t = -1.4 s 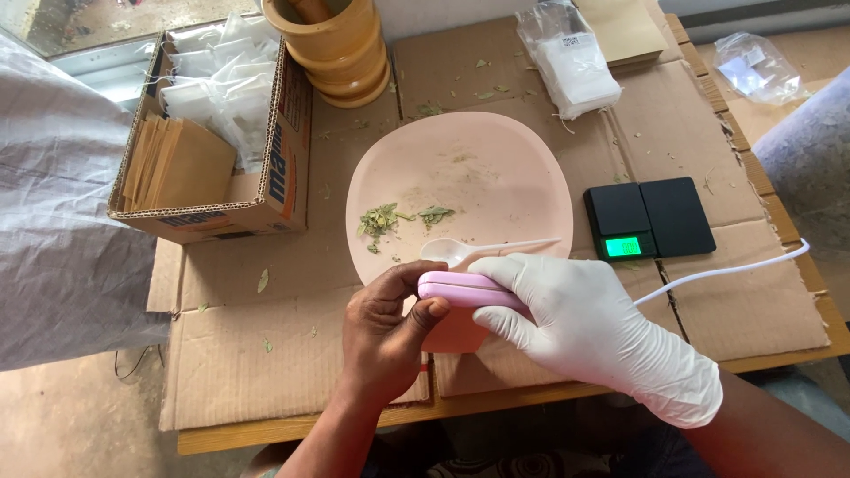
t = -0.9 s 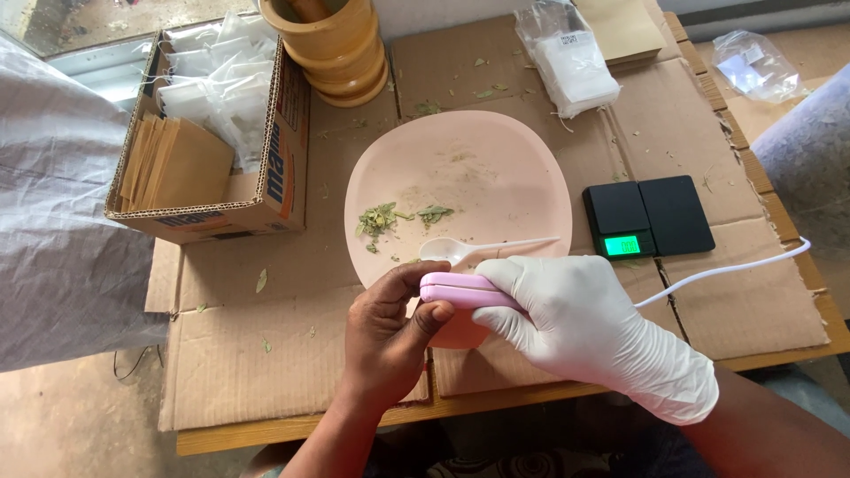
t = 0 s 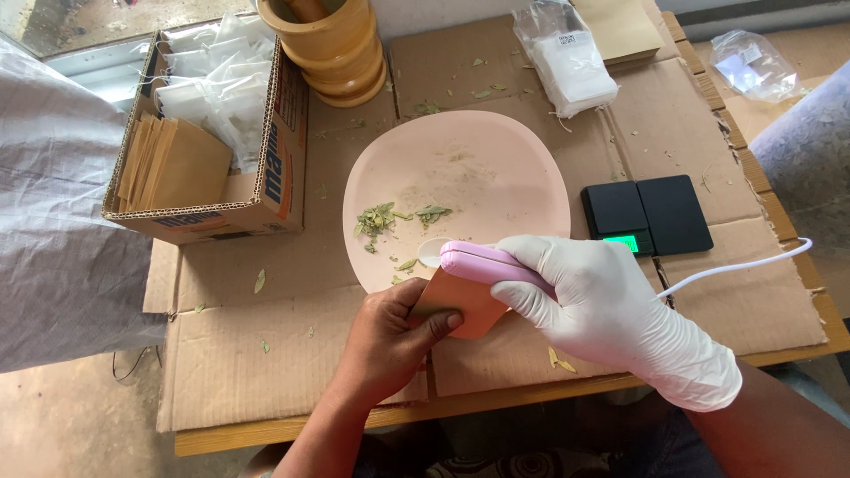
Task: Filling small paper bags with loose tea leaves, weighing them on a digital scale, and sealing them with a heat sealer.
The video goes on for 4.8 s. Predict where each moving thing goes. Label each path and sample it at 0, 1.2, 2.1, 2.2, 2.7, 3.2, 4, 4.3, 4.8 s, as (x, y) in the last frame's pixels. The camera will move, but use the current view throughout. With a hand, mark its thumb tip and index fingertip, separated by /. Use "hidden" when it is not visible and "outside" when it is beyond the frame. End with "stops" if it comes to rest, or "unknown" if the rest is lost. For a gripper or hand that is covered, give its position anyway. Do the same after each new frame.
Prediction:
right hand: (496, 285)/(471, 254) (498, 282)/(501, 277) stops

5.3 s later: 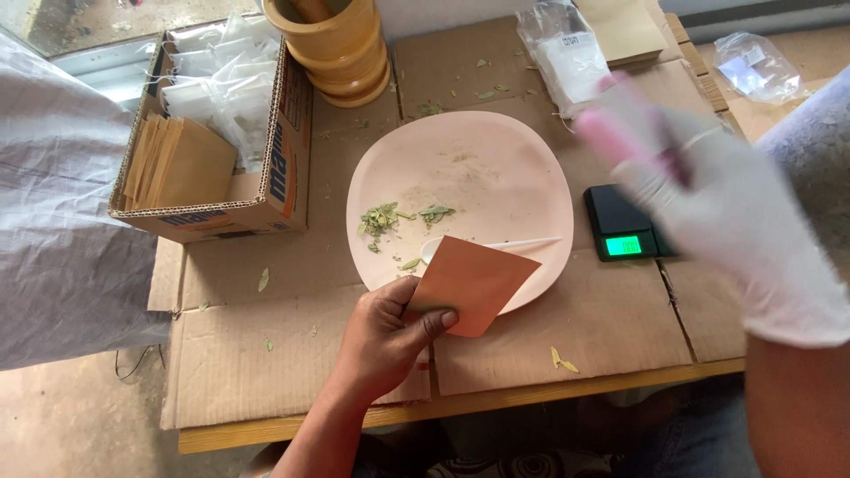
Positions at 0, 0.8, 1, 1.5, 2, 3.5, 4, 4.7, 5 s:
pink heat sealer: (640, 139) (685, 135) (663, 137) stops
brown paper pouch: (470, 284) (421, 254) (419, 252) (420, 251) (428, 291) (137, 150) (161, 153) (196, 160) (199, 158)
left hand: (452, 315)/(440, 319) (420, 285)/(417, 261) (419, 287)/(415, 256) (431, 293)/(426, 256) (374, 257)/(362, 213) (88, 174)/(88, 169) (118, 173)/(118, 172) (163, 183)/(158, 185) (154, 180)/(146, 176)
right hand: (593, 136)/(596, 119) (634, 117)/(700, 156) (671, 102)/(712, 89) (473, 296)/(458, 250) (475, 304)/(453, 296) (492, 257)/(476, 238) (497, 259)/(482, 244) stops

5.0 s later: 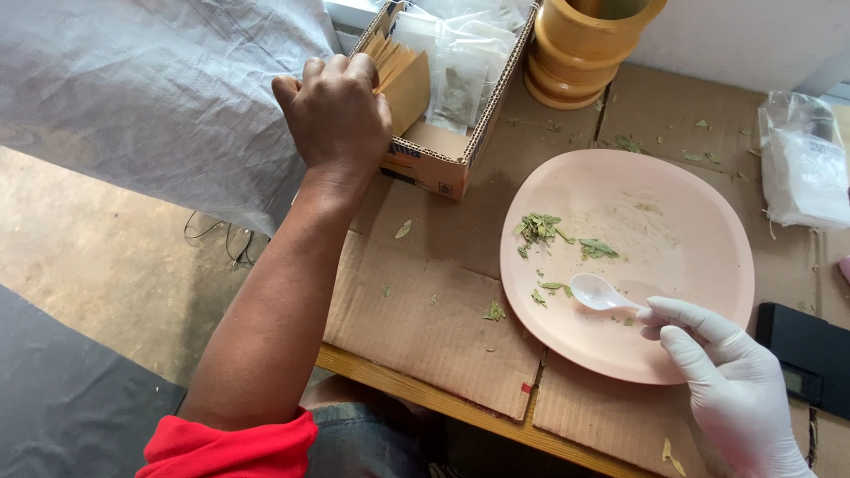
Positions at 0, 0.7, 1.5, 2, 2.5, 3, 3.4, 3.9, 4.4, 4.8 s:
brown paper pouch: (410, 93) (410, 95) hidden hidden hidden (445, 109) stops
white filled tea bag: hidden hidden hidden hidden (470, 71) (505, 21) (603, 271) (646, 331) (664, 327) (664, 327)
left hand: (370, 95)/(368, 89) (372, 95)/(377, 95) (418, 59)/(430, 46) (444, 58)/(462, 49) (442, 66)/(459, 52) (504, 10)/(502, 2) (600, 269)/(604, 239) (637, 330)/(653, 295) (644, 347)/(658, 309) (657, 356)/(661, 301)
right hand: (668, 331)/(651, 307) (673, 331)/(658, 307) (677, 330)/(661, 306) (686, 330)/(671, 305) (684, 330)/(671, 306) (699, 337)/(684, 310) (689, 345)/(689, 300) (679, 333)/(677, 311) (701, 332)/(700, 306) (700, 333)/(709, 307)

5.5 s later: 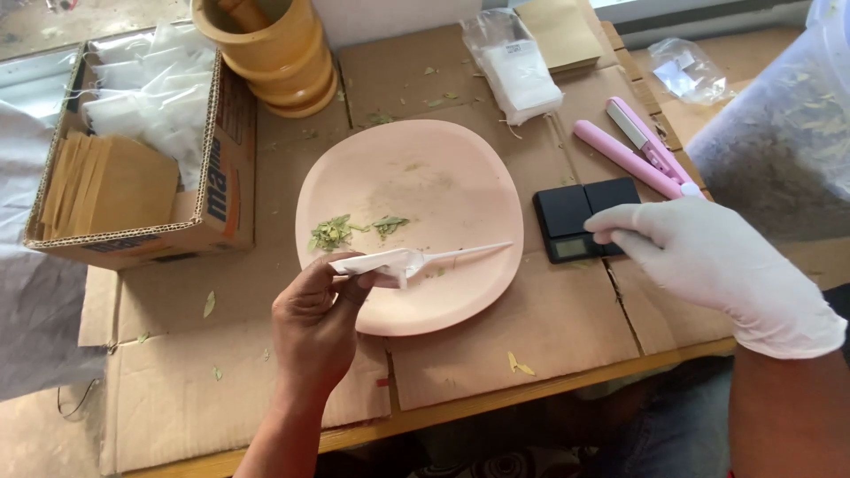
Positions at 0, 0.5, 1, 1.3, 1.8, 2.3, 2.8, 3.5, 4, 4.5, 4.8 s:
white filled tea bag: (380, 268) (385, 273) (437, 287) (449, 296) (448, 289) (443, 287) (445, 290) (570, 198) stops
left hand: (370, 277)/(368, 261) (379, 279)/(388, 278) (423, 289)/(441, 304) (429, 293)/(444, 285) (435, 294)/(430, 293) (428, 289)/(436, 281) (421, 290)/(428, 287) (377, 292)/(375, 271) (387, 293)/(387, 281) (379, 289)/(376, 275) (372, 286)/(370, 272)
right hand: (620, 230)/(589, 229) (612, 232)/(583, 225) (514, 267)/(493, 232) (473, 286)/(457, 268) (478, 272)/(463, 249) (467, 284)/(452, 263) (476, 276)/(462, 250) (594, 182)/(576, 161) (596, 174)/(570, 166) (601, 158)/(581, 128) (633, 133)/(617, 119)

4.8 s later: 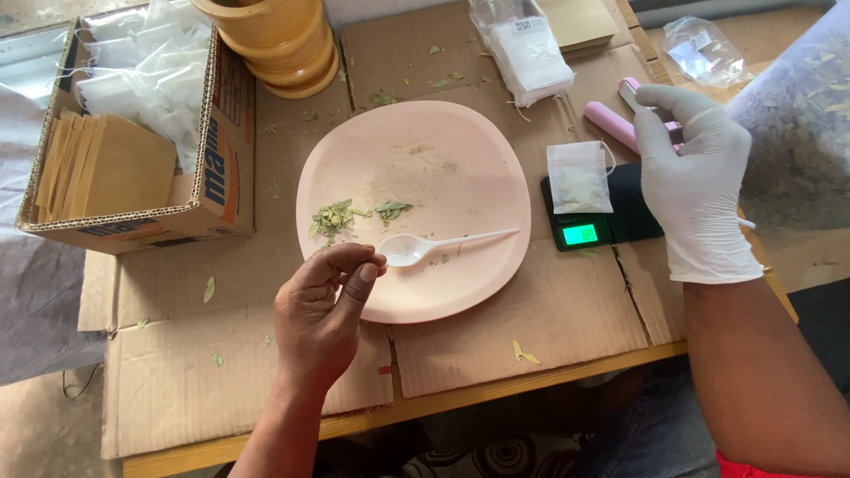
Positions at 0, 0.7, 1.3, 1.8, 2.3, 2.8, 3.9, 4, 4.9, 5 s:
white filled tea bag: (579, 178) (579, 178) (579, 178) (579, 178) (580, 182) (438, 253) (412, 277) (412, 281) (402, 251) (386, 242)
left hand: (374, 269)/(372, 256) (370, 268)/(370, 256) (375, 269)/(376, 259) (381, 270)/(379, 260) (377, 269)/(380, 260) (453, 298)/(406, 224) (398, 265)/(406, 271) (403, 267)/(410, 266) (395, 270)/(385, 250) (380, 264)/(369, 244)
right hand: (649, 112)/(632, 97) (647, 114)/(630, 96) (650, 115)/(628, 100) (594, 147)/(585, 147) (609, 143)/(584, 125) (471, 227)/(463, 205) (429, 281)/(410, 262) (435, 273)/(419, 270) (439, 250)/(435, 242) (444, 241)/(434, 233)

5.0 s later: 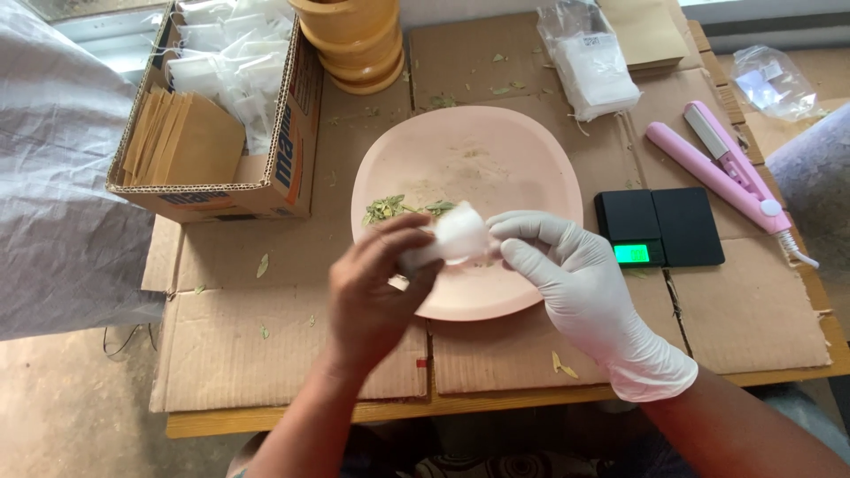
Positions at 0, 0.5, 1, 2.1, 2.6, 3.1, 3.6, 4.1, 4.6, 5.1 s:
white filled tea bag: (449, 238) (412, 201) (417, 202) (421, 198) (421, 195) (424, 189) (420, 194) (421, 185) stops
left hand: (438, 259)/(432, 238) (396, 218)/(406, 183) (393, 220)/(407, 183) (398, 213)/(412, 174) (395, 208)/(405, 185) (399, 202)/(418, 167) (399, 198)/(406, 186) (397, 190)/(414, 165) (399, 189)/(413, 179) (401, 192)/(423, 165)
right hand: (501, 243)/(492, 234) (545, 226)/(530, 218) (550, 227)/(533, 216) (556, 227)/(539, 219) (560, 229)/(543, 220) stops

